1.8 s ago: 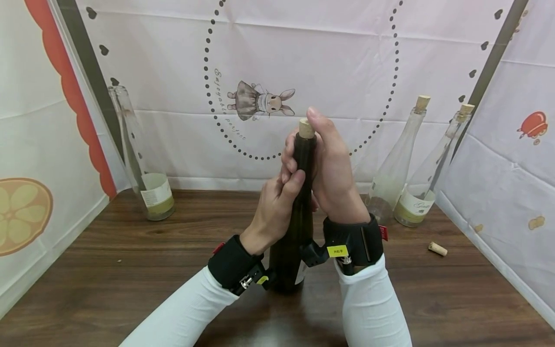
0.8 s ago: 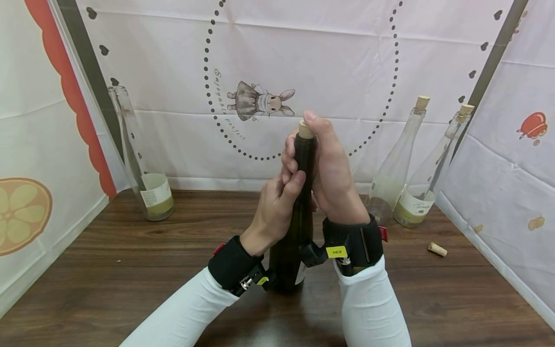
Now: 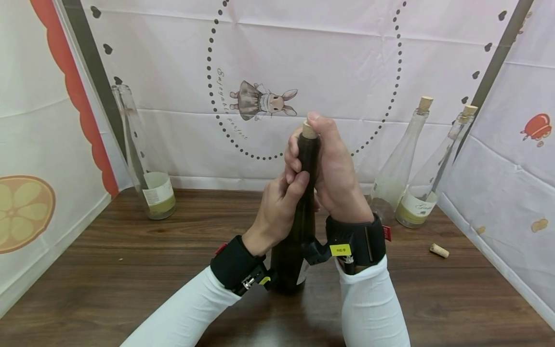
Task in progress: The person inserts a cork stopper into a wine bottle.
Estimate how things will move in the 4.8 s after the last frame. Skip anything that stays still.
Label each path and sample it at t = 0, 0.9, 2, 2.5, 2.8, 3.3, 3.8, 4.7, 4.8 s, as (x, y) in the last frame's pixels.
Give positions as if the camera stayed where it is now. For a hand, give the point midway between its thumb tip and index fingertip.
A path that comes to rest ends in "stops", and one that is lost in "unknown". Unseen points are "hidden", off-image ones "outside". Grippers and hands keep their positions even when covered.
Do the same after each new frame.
dark green corked wine bottle: (297, 227) (296, 227) (296, 228) (295, 227) (295, 227) (296, 227) (311, 212) (373, 196) (380, 196)
clear glass bottle with white and green label: (147, 168) (147, 168) (147, 168) (147, 168) (147, 168) (147, 168) (147, 168) (144, 157) (144, 156)
left hand: (299, 180) (299, 181) (285, 178) (253, 160) (214, 144) (149, 124) (132, 138) (137, 148) (137, 148)
right hand: (293, 137) (293, 138) (284, 160) (279, 193) (279, 194) (281, 191) (297, 177) (365, 157) (374, 156)

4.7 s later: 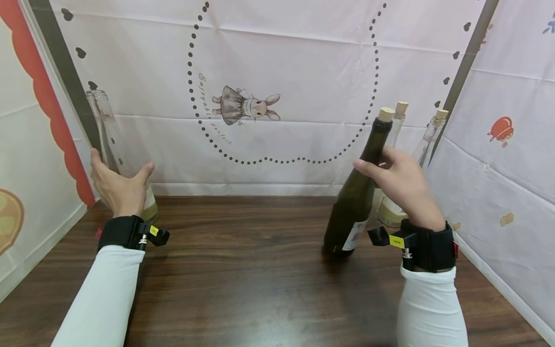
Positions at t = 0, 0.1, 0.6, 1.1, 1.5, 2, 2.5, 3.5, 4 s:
dark green corked wine bottle: (355, 198) (362, 197) (394, 193) (421, 193) (436, 193) (445, 194) (446, 199) (438, 201) (439, 202)
right hand: (346, 160) (355, 159) (391, 154) (421, 154) (441, 153) (451, 156) (446, 160) (444, 164) (454, 161)

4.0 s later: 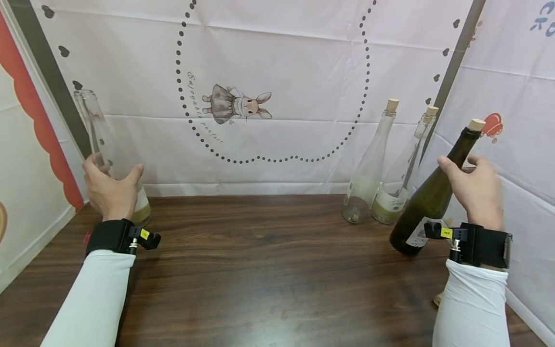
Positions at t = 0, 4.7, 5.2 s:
clear glass bottle with white and green label: (114, 164) (130, 169) (142, 168)
small cork stopper: (438, 300) hidden (377, 274)
left hand: (109, 156) (123, 159) (134, 159)

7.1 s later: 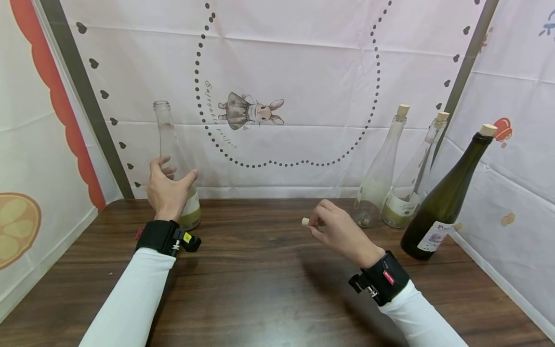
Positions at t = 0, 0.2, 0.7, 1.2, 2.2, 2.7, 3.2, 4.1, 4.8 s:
clear glass bottle with white and green label: (178, 171) (179, 171) (191, 170) (209, 173) (248, 186) (262, 192) (276, 201) (293, 215) (295, 219)
small cork stopper: (306, 222) (305, 216) (307, 202) (308, 191) (307, 169) (305, 155) (311, 142) (327, 129) (324, 122)
left hand: (172, 163) (174, 161) (187, 160) (206, 163) (247, 176) (261, 184) (276, 195) (293, 211) (296, 213)
right hand: (300, 226) (299, 222) (296, 203) (296, 189) (297, 171) (296, 159) (301, 146) (315, 133) (315, 126)

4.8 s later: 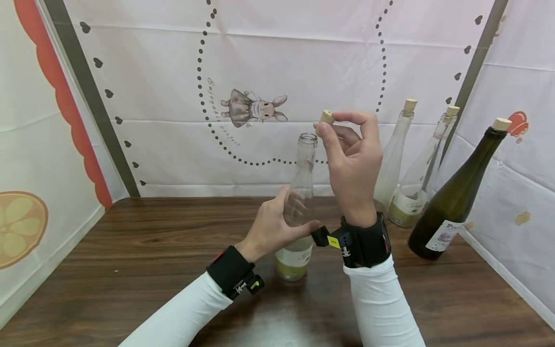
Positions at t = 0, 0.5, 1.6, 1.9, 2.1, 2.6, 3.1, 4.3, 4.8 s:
small cork stopper: (326, 118) (312, 118) (309, 123) (308, 123) (307, 124) (307, 126) (307, 128) stops
right hand: (316, 122) (304, 123) (301, 127) (300, 128) (300, 128) (301, 129) (301, 129) (291, 133) (291, 136)

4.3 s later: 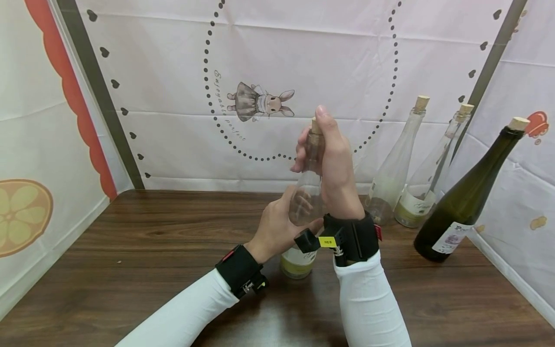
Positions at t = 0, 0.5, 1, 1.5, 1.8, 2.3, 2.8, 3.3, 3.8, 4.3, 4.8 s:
clear glass bottle with white and green label: (304, 214) (304, 214) (303, 215) (304, 215) (303, 214) (304, 214) (303, 214) (302, 213) (321, 206) (350, 203) (386, 200)
small cork stopper: (316, 126) (316, 128) (315, 132) (316, 133) (315, 130) (319, 129) (316, 130) (316, 128) (337, 122) (377, 117) (416, 116)
left hand: (303, 206) (303, 207) (304, 208) (304, 208) (304, 208) (305, 210) (301, 208) (299, 208) (267, 186) (230, 185) (229, 192)
right hand: (299, 128) (299, 131) (299, 132) (300, 132) (298, 129) (285, 147) (288, 185) (286, 183) (305, 175) (338, 169) (374, 166)

